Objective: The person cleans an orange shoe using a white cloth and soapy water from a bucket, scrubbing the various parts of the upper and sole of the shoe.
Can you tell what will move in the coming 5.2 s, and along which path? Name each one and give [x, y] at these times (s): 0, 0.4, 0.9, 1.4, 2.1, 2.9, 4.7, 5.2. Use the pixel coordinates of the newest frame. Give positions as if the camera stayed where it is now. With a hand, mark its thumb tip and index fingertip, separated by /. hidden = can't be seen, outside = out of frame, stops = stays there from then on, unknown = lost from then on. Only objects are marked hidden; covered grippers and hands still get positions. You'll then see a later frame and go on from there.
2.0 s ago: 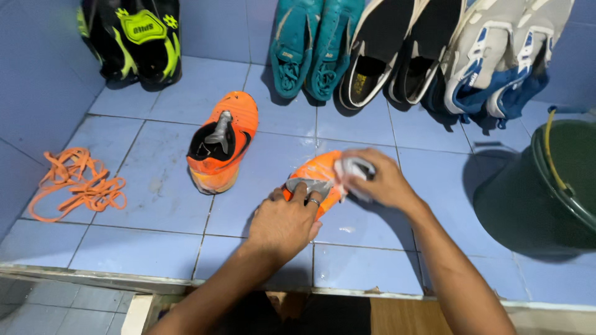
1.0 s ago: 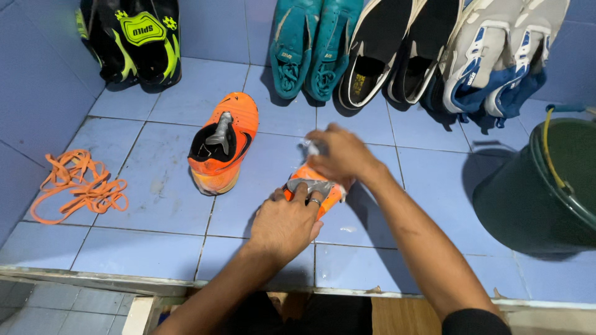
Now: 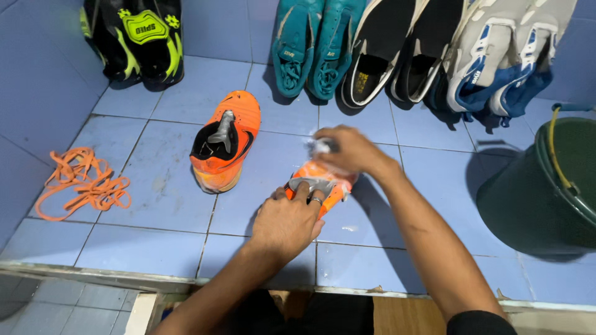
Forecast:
orange sports shoe: [314, 189] [313, 189] [315, 188] [304, 195] [303, 194] [300, 192] [309, 185] [308, 186]
white scrubbing brush: [323, 147] [346, 150] [366, 160] [353, 174] [357, 165] [332, 168] hidden hidden
left hand: [319, 223]/[313, 201] [319, 225]/[314, 203] [323, 227]/[314, 192] [308, 217]/[292, 158] [309, 215]/[290, 159] [304, 213]/[296, 176] [306, 197]/[320, 183] [299, 212]/[312, 184]
right hand: [320, 163]/[313, 145] [342, 166]/[336, 145] [358, 174]/[356, 149] [343, 187]/[355, 157] [341, 183]/[354, 156] [317, 188]/[325, 156] unknown

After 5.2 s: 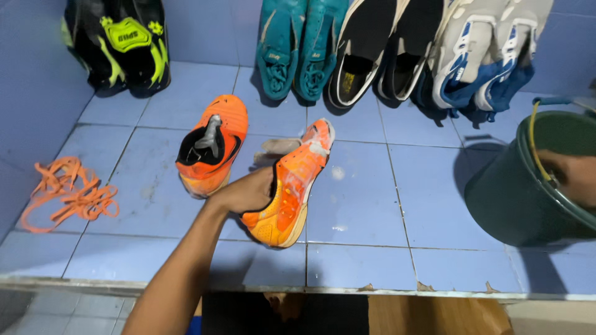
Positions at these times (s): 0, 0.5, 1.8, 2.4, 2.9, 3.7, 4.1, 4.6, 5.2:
white scrubbing brush: hidden hidden [314, 148] [313, 161] [303, 173] [303, 149] [299, 168] [311, 155] [307, 182]
left hand: [285, 212]/[298, 183] [294, 203]/[303, 164] [299, 205]/[303, 158] [296, 204]/[302, 158] [298, 206]/[300, 152] [298, 205]/[303, 155] [298, 205]/[302, 161] [299, 205]/[301, 156] [299, 206]/[301, 156]

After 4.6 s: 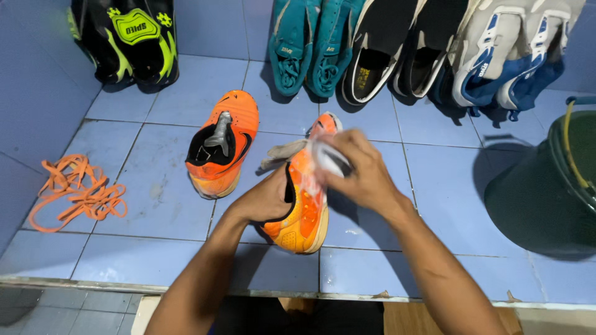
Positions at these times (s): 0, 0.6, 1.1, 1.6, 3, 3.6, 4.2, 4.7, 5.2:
white scrubbing brush: [329, 159] [325, 187] [344, 154] [335, 185] [318, 156] [316, 191] [304, 219] [313, 210] [319, 212]
left hand: [314, 211]/[317, 159] [314, 212]/[317, 159] [313, 211]/[319, 158] [313, 209]/[318, 158] [315, 209]/[318, 161] [300, 211]/[315, 165] [298, 212]/[313, 167] [293, 212]/[313, 164] [312, 214]/[315, 164]
right hand: [317, 182]/[319, 145] [311, 203]/[311, 162] [325, 179]/[335, 141] [320, 202]/[331, 163] [307, 184]/[309, 146] [304, 210]/[300, 172] [295, 237]/[293, 204] [303, 234]/[299, 205] [312, 242]/[301, 215]

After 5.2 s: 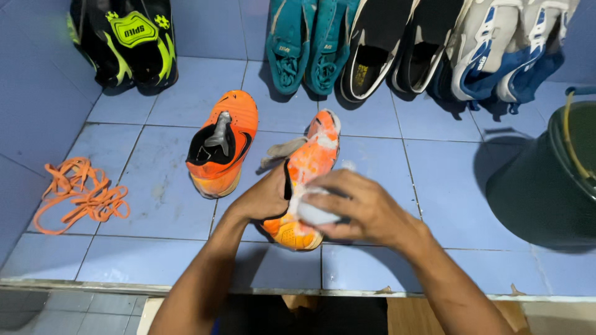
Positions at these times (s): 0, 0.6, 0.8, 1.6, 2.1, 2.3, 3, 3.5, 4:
white scrubbing brush: [319, 208] [314, 211] [313, 219] [316, 226] [324, 227] [331, 205] [327, 221] [338, 212] [316, 233]
left hand: [312, 211]/[314, 162] [310, 209]/[313, 162] [306, 207]/[312, 162] [309, 208]/[312, 163] [310, 210]/[314, 160] [310, 209]/[313, 159] [318, 206]/[318, 160] [315, 199]/[317, 163] [320, 199]/[317, 167]
right hand: [312, 239]/[300, 212] [316, 235]/[303, 209] [314, 236]/[298, 219] [309, 256]/[305, 235] [313, 258]/[309, 233] [317, 248]/[313, 222] [308, 240]/[319, 220] [320, 242]/[320, 228] [304, 250]/[311, 238]

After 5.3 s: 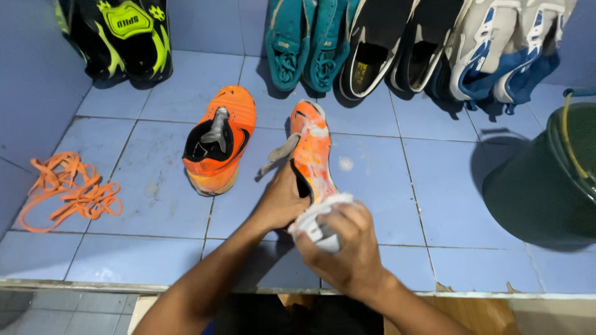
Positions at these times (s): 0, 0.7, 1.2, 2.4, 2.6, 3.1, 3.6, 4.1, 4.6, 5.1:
white scrubbing brush: [322, 224] [317, 240] [341, 221] [346, 197] [337, 214] [337, 158] [329, 147] [319, 157] [311, 159] [317, 154]
left hand: [318, 197]/[312, 161] [314, 195]/[312, 158] [309, 196]/[311, 161] [309, 204]/[317, 156] [312, 205]/[321, 158] [324, 206]/[326, 158] [318, 205]/[325, 160] [310, 204]/[319, 165] [312, 203]/[320, 166] [307, 205]/[320, 158]
right hand: [294, 245]/[310, 237] [305, 256]/[315, 247] [325, 258]/[328, 241] [333, 231]/[333, 207] [326, 241]/[323, 220] [322, 188]/[323, 164] [318, 180]/[316, 156] [313, 183]/[306, 156] [308, 186]/[297, 153] [315, 188]/[302, 159]

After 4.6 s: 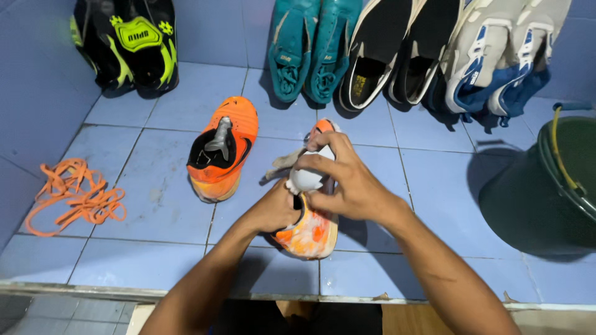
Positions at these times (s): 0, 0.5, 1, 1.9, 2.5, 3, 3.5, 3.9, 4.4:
white scrubbing brush: [311, 170] [317, 166] [326, 174] [331, 181] [334, 189] [340, 152] [332, 176] [339, 142] [339, 163]
left hand: [312, 213]/[320, 177] [307, 215]/[320, 169] [311, 214]/[323, 154] [324, 216]/[324, 165] [321, 217]/[323, 168] [326, 217]/[324, 170] [328, 217]/[326, 168] [329, 220]/[326, 172] [324, 219]/[321, 170]
right hand: [308, 196]/[298, 165] [315, 199]/[303, 170] [321, 207]/[309, 180] [325, 217]/[313, 190] [329, 219]/[317, 195] [332, 182]/[326, 155] [330, 200]/[319, 173] [331, 174]/[324, 147] [328, 186]/[326, 163]

